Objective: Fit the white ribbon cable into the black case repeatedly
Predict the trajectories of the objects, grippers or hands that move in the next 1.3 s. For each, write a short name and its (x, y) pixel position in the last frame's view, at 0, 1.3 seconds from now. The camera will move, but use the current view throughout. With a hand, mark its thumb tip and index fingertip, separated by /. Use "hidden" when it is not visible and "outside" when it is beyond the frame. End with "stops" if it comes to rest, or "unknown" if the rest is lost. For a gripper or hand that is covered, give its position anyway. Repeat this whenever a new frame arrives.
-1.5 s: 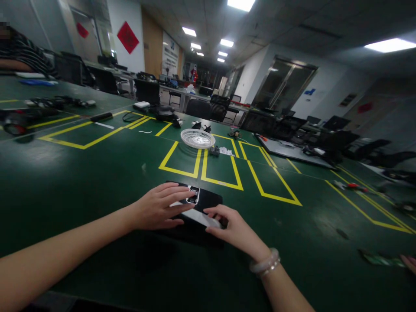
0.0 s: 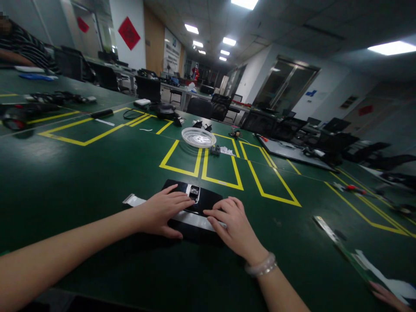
white ribbon cable: (183, 217) (116, 153)
flat black case: (190, 211) (81, 154)
left hand: (181, 238)/(196, 204) (114, 162)/(112, 159)

